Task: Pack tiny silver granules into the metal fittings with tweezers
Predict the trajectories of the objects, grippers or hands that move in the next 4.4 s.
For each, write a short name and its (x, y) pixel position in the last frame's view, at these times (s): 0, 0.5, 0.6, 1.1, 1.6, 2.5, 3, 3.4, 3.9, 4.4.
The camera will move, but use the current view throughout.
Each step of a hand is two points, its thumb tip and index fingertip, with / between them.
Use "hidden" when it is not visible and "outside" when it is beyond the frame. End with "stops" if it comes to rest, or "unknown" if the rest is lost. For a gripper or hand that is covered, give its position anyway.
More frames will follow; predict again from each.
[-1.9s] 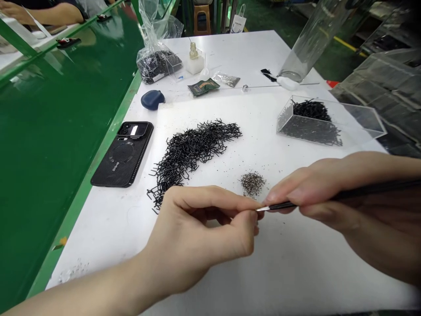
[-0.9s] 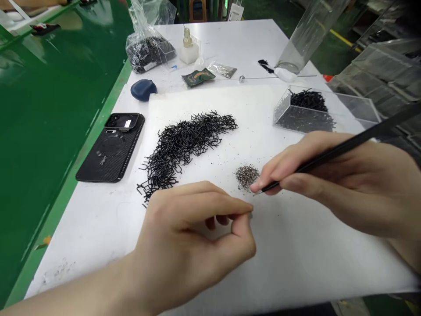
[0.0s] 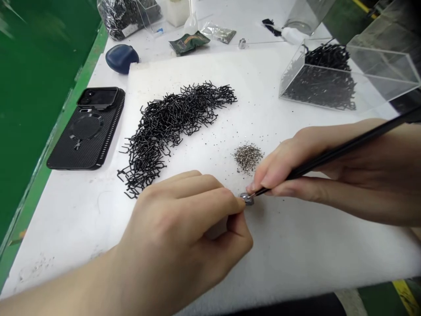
black tweezers: (335, 153) (328, 163) (327, 163) (324, 161) (325, 143) hidden hidden hidden (382, 130) (359, 155)
left hand: (262, 196)/(260, 200) (228, 204)/(241, 223) (228, 204)/(240, 223) (228, 205)/(237, 223) (230, 203)/(241, 223) (241, 185)/(247, 209) (244, 183)/(255, 196) (241, 186)/(253, 199) (227, 194)/(251, 196) (227, 197)/(246, 205)
right hand: (260, 198)/(265, 201) (266, 202)/(269, 196) (266, 202)/(268, 195) (266, 197)/(271, 195) (255, 183)/(259, 180) (263, 183)/(287, 188) (272, 182)/(293, 198) (268, 180)/(290, 196) (273, 181)/(293, 188) (264, 198)/(279, 210)

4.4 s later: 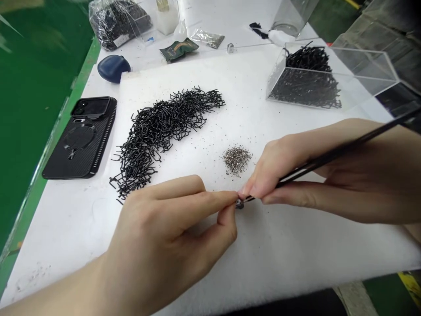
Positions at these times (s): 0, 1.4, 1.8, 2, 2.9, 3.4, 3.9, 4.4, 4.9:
black tweezers: (329, 157) (304, 169) (304, 169) (300, 169) (302, 172) (303, 171) stops
left hand: (215, 201)/(236, 208) (220, 202)/(238, 205) (221, 202)/(240, 204) (223, 203)/(242, 204) (230, 198)/(244, 197) (220, 204)/(240, 207) stops
right hand: (248, 200)/(260, 212) (251, 205)/(249, 197) (260, 202)/(254, 201) (259, 220)/(249, 184) (257, 201)/(248, 200) (254, 201)/(249, 200) (256, 201)/(255, 201) stops

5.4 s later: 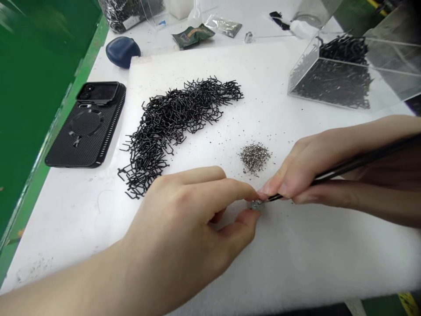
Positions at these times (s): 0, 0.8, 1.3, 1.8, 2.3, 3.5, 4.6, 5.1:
black tweezers: (345, 169) (364, 131) (360, 135) (357, 159) (350, 159) (345, 167) hidden (349, 204)
right hand: (282, 200)/(274, 198) (279, 171)/(274, 172) (276, 169)/(275, 174) (276, 203)/(283, 205) (274, 204)/(281, 203) (281, 198)/(278, 203) unknown

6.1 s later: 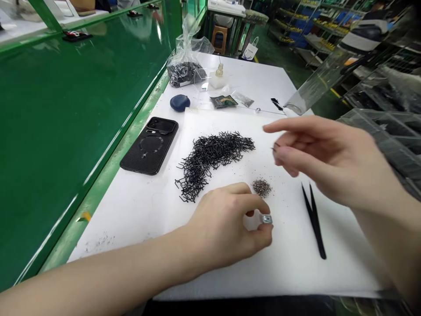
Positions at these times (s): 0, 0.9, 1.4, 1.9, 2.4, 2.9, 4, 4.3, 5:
small silver metal fitting: (266, 219) (263, 185) (268, 180) (266, 183) (266, 183) (271, 187) (268, 187) (267, 188) (264, 223)
thin bent black piece: (274, 149) (277, 183) (283, 181) (281, 184) (277, 185) (282, 191) (283, 188) (294, 166) (295, 167)
left hand: (263, 226)/(267, 221) (275, 216)/(271, 179) (274, 193)/(273, 175) (278, 197)/(271, 178) (280, 200)/(270, 178) (288, 201)/(273, 185) (281, 208)/(273, 183) (282, 209)/(286, 186) (273, 240)/(301, 180)
right hand: (265, 151)/(257, 139) (274, 185)/(281, 183) (275, 185)/(299, 171) (277, 184)/(295, 171) (274, 186)/(288, 181) (277, 191)/(297, 189) (272, 194)/(297, 184) (285, 172)/(316, 148) (285, 169)/(310, 152)

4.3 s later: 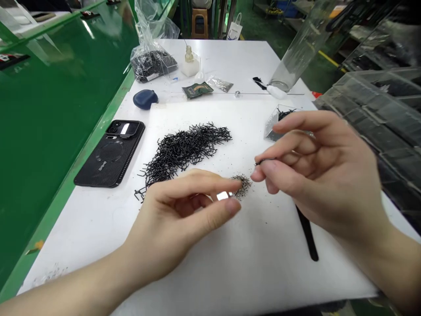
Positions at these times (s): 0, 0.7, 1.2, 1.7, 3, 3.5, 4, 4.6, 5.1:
black tweezers: (305, 222) (305, 222) (305, 222) (305, 222) (310, 215) (349, 130) (310, 158) (302, 162) (302, 163)
small silver metal fitting: (225, 196) (237, 234) (237, 234) (237, 234) hidden (243, 229) stops
thin bent black piece: (260, 162) (261, 163) (261, 162) (275, 138) hidden hidden hidden hidden hidden
left hand: (251, 219)/(247, 193) (246, 255)/(265, 181) (232, 254)/(259, 172) (224, 218)/(225, 135) (229, 227)/(249, 246) (231, 228)/(247, 242) (231, 223)/(249, 225) (231, 223)/(245, 228) (231, 222)/(244, 229)
right hand: (256, 169)/(278, 136) (255, 165)/(272, 143) (250, 169)/(281, 156) (267, 142)/(312, 112) (286, 197)/(297, 190) (277, 151)/(278, 158) (256, 186)/(258, 182) stops

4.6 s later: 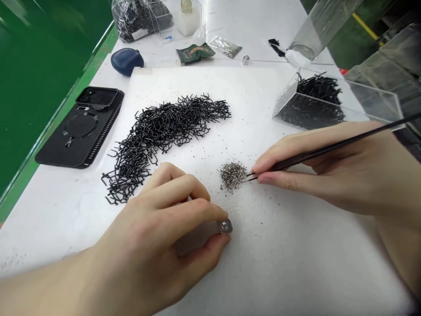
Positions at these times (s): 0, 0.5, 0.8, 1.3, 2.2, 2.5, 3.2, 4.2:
black tweezers: (326, 149) (327, 151) (323, 149) (331, 140) (291, 193) (290, 198) (289, 199) (285, 191)
left hand: (214, 221)/(230, 229) (214, 220)/(230, 230) (214, 220)/(232, 230) (216, 216)/(234, 227) (222, 217)/(228, 222) (219, 216)/(222, 224) (220, 217)/(225, 223) (221, 216)/(228, 223)
right hand: (248, 179)/(253, 176) (249, 178)/(256, 177) (251, 177)/(259, 177) (245, 180)/(257, 176) (238, 224)/(236, 226) (240, 230)/(237, 227) (239, 221)/(237, 224) (241, 217)/(240, 221)

